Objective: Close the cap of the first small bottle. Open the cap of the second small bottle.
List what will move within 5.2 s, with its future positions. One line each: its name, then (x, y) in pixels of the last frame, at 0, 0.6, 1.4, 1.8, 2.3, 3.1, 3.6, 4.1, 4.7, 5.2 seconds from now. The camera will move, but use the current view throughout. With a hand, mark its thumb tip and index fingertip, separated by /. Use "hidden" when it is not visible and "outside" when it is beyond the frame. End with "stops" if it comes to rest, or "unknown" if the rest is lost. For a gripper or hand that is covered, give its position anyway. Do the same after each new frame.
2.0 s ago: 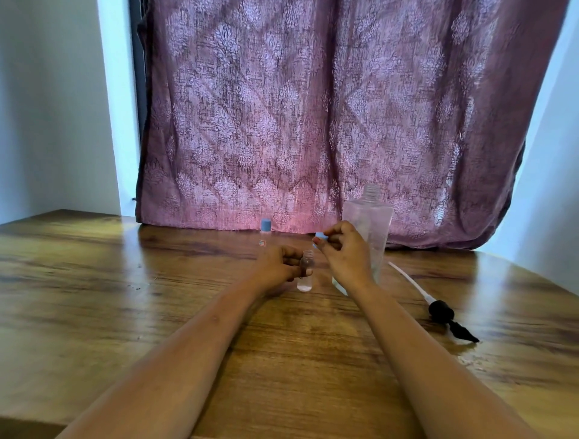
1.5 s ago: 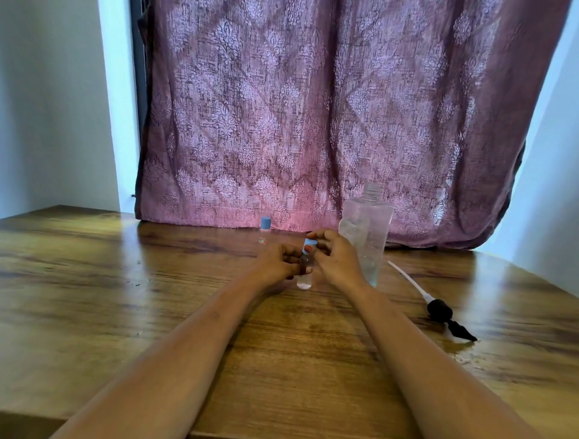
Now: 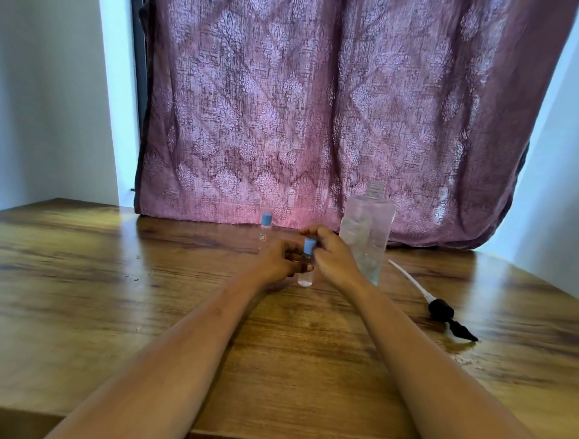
small clear bottle: (306, 270) (306, 270) (307, 270) (308, 271) (307, 267) (300, 243) stops
small blue cap: (309, 245) (311, 243) (310, 245) (312, 245) (311, 245) (305, 225) stops
small clear bottle: (265, 235) (265, 235) (265, 235) (265, 235) (265, 235) (265, 235) (265, 235) (286, 249) (315, 267) (312, 274)
small blue cap: (266, 219) (266, 219) (266, 219) (266, 219) (266, 219) (266, 219) (266, 219) (266, 223) (317, 247) (313, 253)
left hand: (307, 268)/(311, 257) (305, 268)/(311, 257) (307, 268)/(313, 257) (309, 267)/(310, 259) (305, 281)/(312, 258) (254, 247)/(260, 231) (245, 246)/(252, 231) (257, 246)/(252, 228) (311, 277)/(309, 263) (312, 277)/(314, 268)
right hand: (316, 249)/(298, 233) (302, 249)/(305, 230) (307, 247)/(306, 226) (311, 250)/(313, 234) (298, 262)/(310, 250) (296, 243)/(306, 234) (297, 219)/(306, 192) (271, 225)/(263, 216) (310, 250)/(311, 244) (318, 252)/(300, 246)

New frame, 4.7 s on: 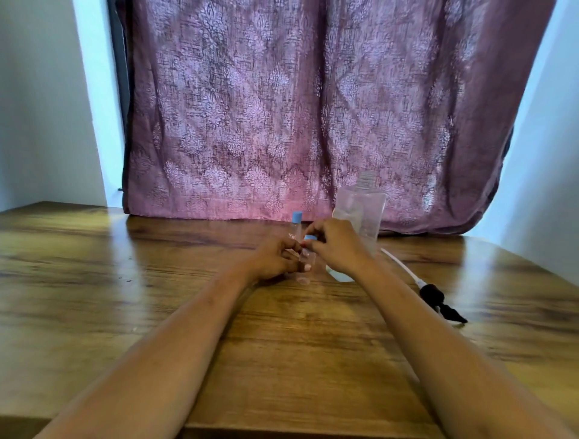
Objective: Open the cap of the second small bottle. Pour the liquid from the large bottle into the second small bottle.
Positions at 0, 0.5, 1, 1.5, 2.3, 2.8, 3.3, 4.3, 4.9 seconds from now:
small clear bottle: (308, 259) (306, 266) (307, 264) (306, 266) (304, 265) (304, 266) (305, 261) (284, 255) (281, 251)
small blue cap: (309, 239) (305, 245) (310, 238) (304, 238) (303, 240) (324, 337) (332, 339) (309, 281) (280, 294)
left hand: (305, 269)/(302, 255) (306, 269)/(308, 260) (306, 269)/(310, 253) (308, 270)/(308, 264) (306, 270)/(308, 260) (302, 272)/(305, 264) (308, 273)/(310, 258) (291, 263)/(287, 251) (295, 255)/(286, 234)
right hand: (302, 242)/(303, 237) (310, 244)/(292, 239) (285, 243)/(285, 222) (295, 234)/(299, 225) (311, 239)/(289, 232) (306, 254)/(295, 250) (289, 344)/(308, 347) (298, 294)/(299, 272) (306, 245)/(308, 233)

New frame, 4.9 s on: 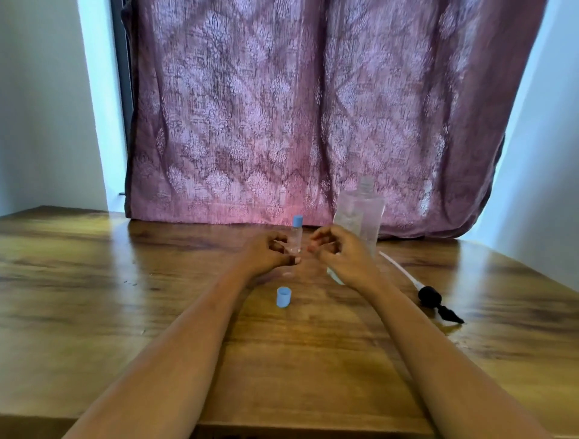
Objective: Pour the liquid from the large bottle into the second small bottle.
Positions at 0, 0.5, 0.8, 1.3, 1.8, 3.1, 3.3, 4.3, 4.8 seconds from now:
large clear bottle: (358, 226) (351, 234) (356, 231) (360, 248) (356, 245) stops
left hand: (297, 260)/(288, 239) (303, 262)/(292, 243) (298, 267)/(292, 255) (299, 267)/(294, 255) (300, 266)/(295, 253) (297, 264)/(290, 246) (298, 264)/(291, 247) stops
right hand: (308, 250)/(311, 238) (328, 229)/(382, 196) (334, 239)/(370, 193) (343, 264)/(338, 212) (340, 268)/(334, 215) (335, 271)/(330, 218) (338, 269)/(328, 217) (346, 264)/(329, 218) (344, 262)/(328, 217)

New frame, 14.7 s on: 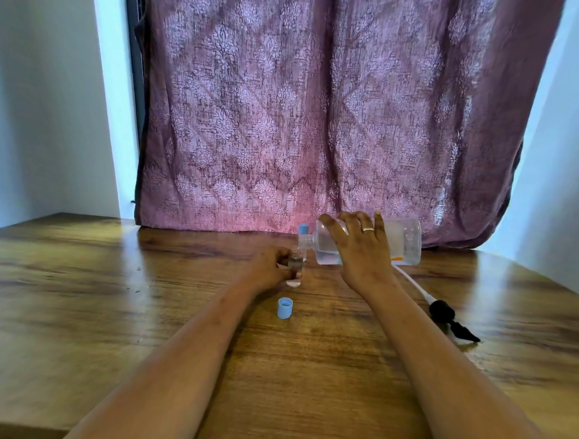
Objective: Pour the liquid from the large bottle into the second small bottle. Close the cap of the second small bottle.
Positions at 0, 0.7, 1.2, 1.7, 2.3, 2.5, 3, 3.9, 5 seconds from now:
small clear bottle: (295, 268) (294, 269) (294, 269) (295, 268) (293, 271) (292, 265) (293, 266) (307, 282) (308, 283)
small blue cap: (285, 308) (285, 308) (285, 308) (285, 308) (285, 308) (286, 307) (296, 305) (310, 256) (311, 259)
large clear bottle: (365, 242) (365, 245) (357, 248) (352, 245) (354, 236) stops
left hand: (300, 274)/(298, 262) (300, 272)/(299, 261) (302, 274)/(298, 259) (304, 273)/(299, 263) (295, 274)/(294, 266) (292, 273)/(299, 262) (292, 274)/(298, 263) (310, 289)/(313, 273) (310, 290)/(312, 275)
right hand: (352, 257)/(326, 216) (350, 255)/(327, 212) (336, 261)/(334, 206) (330, 245)/(371, 204) (292, 266)/(291, 258) (271, 320)/(263, 307) (291, 314)/(281, 304) (311, 255)/(302, 244) (329, 235)/(317, 232)

